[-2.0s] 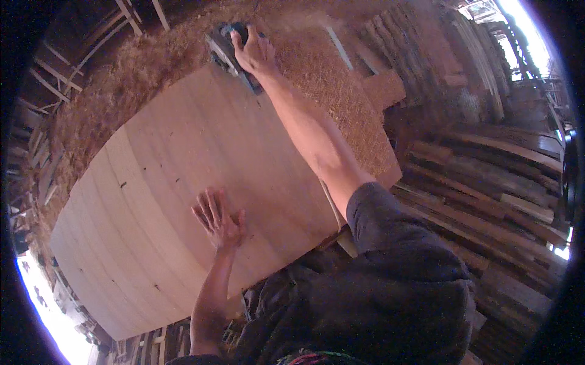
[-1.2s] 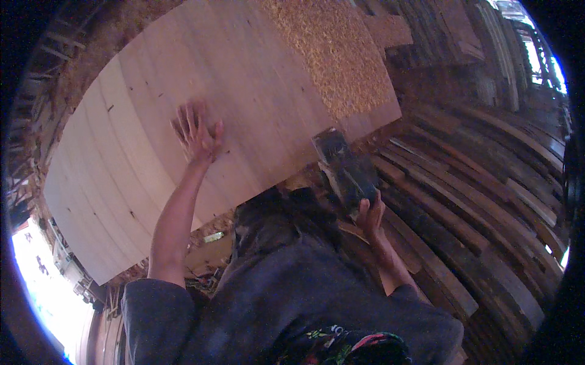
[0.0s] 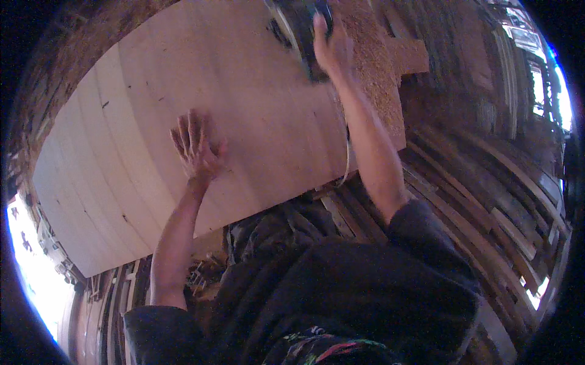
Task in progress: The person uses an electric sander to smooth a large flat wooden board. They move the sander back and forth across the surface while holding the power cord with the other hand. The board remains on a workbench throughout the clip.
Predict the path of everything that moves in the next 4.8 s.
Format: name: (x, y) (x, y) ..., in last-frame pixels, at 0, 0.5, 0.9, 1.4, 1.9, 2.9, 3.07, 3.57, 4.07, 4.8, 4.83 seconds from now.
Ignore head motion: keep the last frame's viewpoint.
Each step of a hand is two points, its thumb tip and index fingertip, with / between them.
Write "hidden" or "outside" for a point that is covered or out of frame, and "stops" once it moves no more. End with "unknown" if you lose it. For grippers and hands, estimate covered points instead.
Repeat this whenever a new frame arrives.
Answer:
dark green electric sander: (302, 32) (353, 178) (317, 44) outside (360, 169) outside (318, 12) (368, 181) (355, 94) (308, 12) (316, 20)
white power cord: (348, 151) (355, 157) (360, 163) (341, 105) (346, 108) (355, 112) (356, 114) hidden hidden (351, 122) (355, 128)
right hand: (316, 17)/(327, 13) (366, 202)/(367, 193) (337, 36)/(343, 34) outside (373, 191)/(375, 182) outside outside (379, 201)/(381, 192) (372, 104)/(373, 99) outside outside

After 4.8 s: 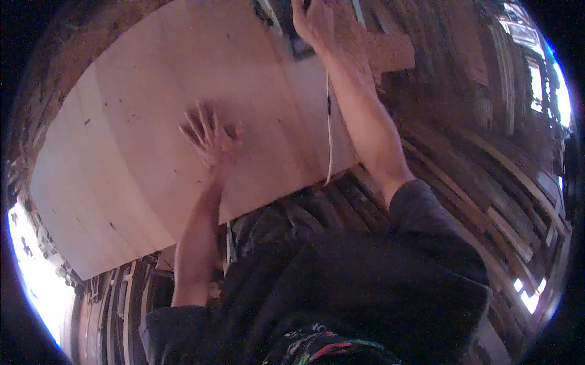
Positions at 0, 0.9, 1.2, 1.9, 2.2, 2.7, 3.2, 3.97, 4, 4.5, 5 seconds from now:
dark green electric sander: (285, 20) (313, 82) outside (344, 137) (351, 174) (305, 8) (319, 15) (359, 135) (357, 124) outside (346, 52)
white power cord: (330, 132) (329, 125) (328, 122) (338, 126) (343, 128) (350, 130) (344, 117) (347, 108) (347, 108) (349, 102) (368, 152)
left hand: (240, 126)/(221, 103) (243, 119)/(221, 94) (243, 122)/(221, 97) (240, 116)/(220, 91) (238, 116)/(218, 93) (243, 124)/(221, 98) (240, 123)/(220, 98) (235, 116)/(216, 94) (235, 116)/(216, 94) (239, 124)/(219, 99) (235, 121)/(217, 97)
right hand: outside (331, 91)/(335, 84) outside (356, 156)/(361, 143) (364, 198)/(366, 188) outside outside (369, 157)/(377, 148) (370, 143)/(377, 135) outside (366, 49)/(367, 42)

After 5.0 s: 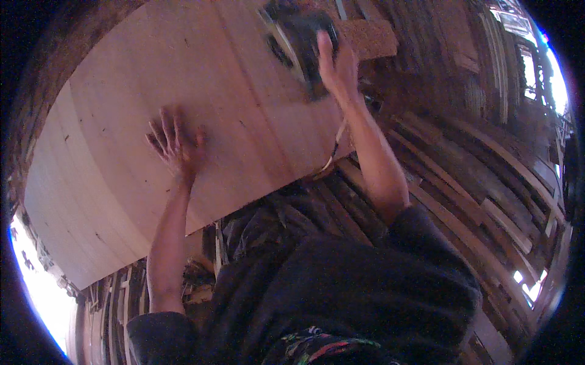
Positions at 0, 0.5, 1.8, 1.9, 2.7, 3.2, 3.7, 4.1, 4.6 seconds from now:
dark green electric sander: (300, 42) (348, 169) (361, 129) (365, 152) (332, 44) outside (355, 99) (363, 161) (320, 14)
white power cord: (335, 148) hidden hidden hidden hidden hidden hidden hidden (364, 123)
left hand: (197, 128)/(177, 107) (196, 124)/(173, 104) (195, 125)/(175, 103) (196, 124)/(176, 103) (274, 131)/(258, 104) (278, 135)/(263, 107) (272, 128)/(257, 100) (268, 128)/(253, 102) (274, 133)/(257, 106)
right hand: (320, 35)/(325, 28) (363, 195)/(367, 182) (378, 145)/(379, 135) (383, 169)/(384, 158) (357, 39)/(358, 38) outside (375, 106)/(373, 98) (379, 179)/(378, 172) (341, 2)/(344, 7)

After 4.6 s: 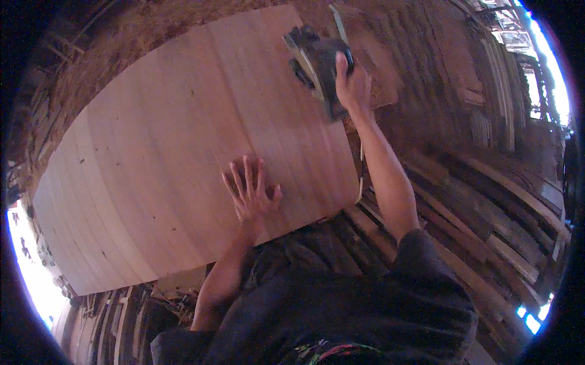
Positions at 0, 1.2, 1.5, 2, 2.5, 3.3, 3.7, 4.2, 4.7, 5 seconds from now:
dark green electric sander: (320, 68) (360, 215) (348, 146) (288, 16) (322, 91) (326, 148) (278, 37) (278, 39) (341, 220) (333, 213)
white power cord: (361, 178) hidden hidden (338, 148) (349, 195) (359, 210) (327, 165) (298, 179) (286, 257) (284, 234)
left hand: (276, 184)/(261, 159) (273, 177)/(258, 152) (276, 181)/(260, 155) (278, 187)/(261, 161) (271, 182)/(258, 159) (339, 249)/(344, 225) (311, 250)/(313, 236) (273, 253)/(274, 255) (238, 226)/(238, 220) (234, 209)/(233, 195)
right hand: (339, 56)/(345, 58) (377, 234)/(377, 228) (369, 156)/(369, 151) outside/(319, 1) (334, 73)/(338, 68) (351, 156)/(351, 150) (286, 13)/(302, 20) (287, 20)/(304, 16) (353, 230)/(356, 217) (348, 222)/(351, 207)

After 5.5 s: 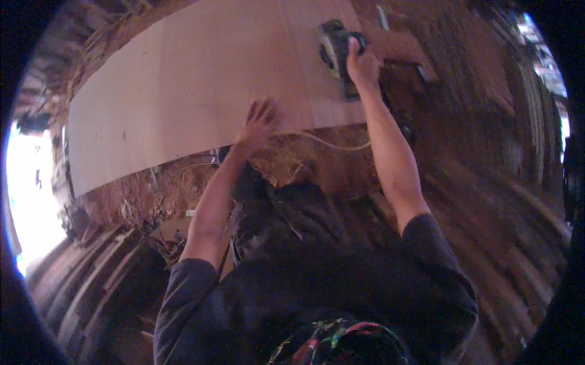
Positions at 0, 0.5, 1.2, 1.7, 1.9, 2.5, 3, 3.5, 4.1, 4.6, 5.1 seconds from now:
dark green electric sander: (339, 53) (341, 47) (348, 43) outside outside (337, 40) (358, 127) (320, 1) (347, 52) (339, 34) outside
white power cord: (334, 146) (321, 138) (329, 142) (329, 105) (310, 80) (293, 145) (294, 162) (310, 98) (296, 126) (309, 121) (302, 70)
left hand: (278, 139)/(283, 111) (281, 133)/(289, 111) (288, 137)/(297, 113) (283, 153)/(290, 133) (280, 151)/(288, 131) (214, 138)/(220, 141) (254, 105)/(266, 113) (251, 100)/(256, 97) stops
right hand: (350, 41)/(359, 44) (357, 39)/(369, 35) (362, 35)/(370, 38) outside outside (350, 32)/(353, 35) (375, 141)/(373, 142) outside (362, 56)/(370, 55) (353, 31)/(359, 31) outside

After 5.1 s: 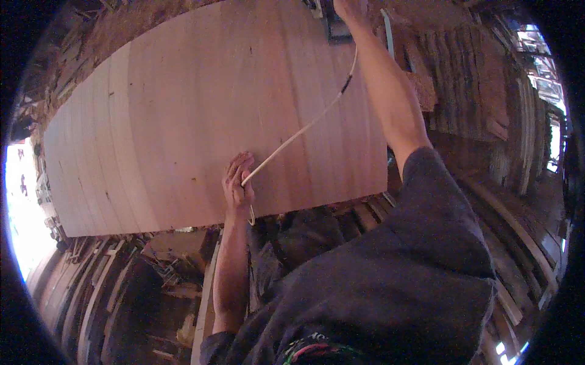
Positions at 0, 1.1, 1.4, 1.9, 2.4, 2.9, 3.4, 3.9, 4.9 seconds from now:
dark green electric sander: (329, 16) (318, 103) (297, 22) (313, 37) (320, 209) (308, 138) (287, 5) (303, 83) (312, 14)
white power cord: (306, 128) (292, 207) (308, 175) (297, 148) (252, 250) (264, 222) (277, 147) (254, 179) (277, 119)
left hand: (245, 168)/(250, 160) (258, 168)/(260, 158) (259, 172)/(262, 163) (246, 167)/(258, 160) (219, 183)/(227, 172) (231, 178)/(233, 164) (229, 185)/(235, 170) (229, 182)/(234, 169) (225, 184)/(229, 172)
right hand: outside (343, 103)/(343, 102) outside outside (331, 228)/(336, 219) (328, 147)/(333, 140) outside (323, 83)/(333, 74) outside

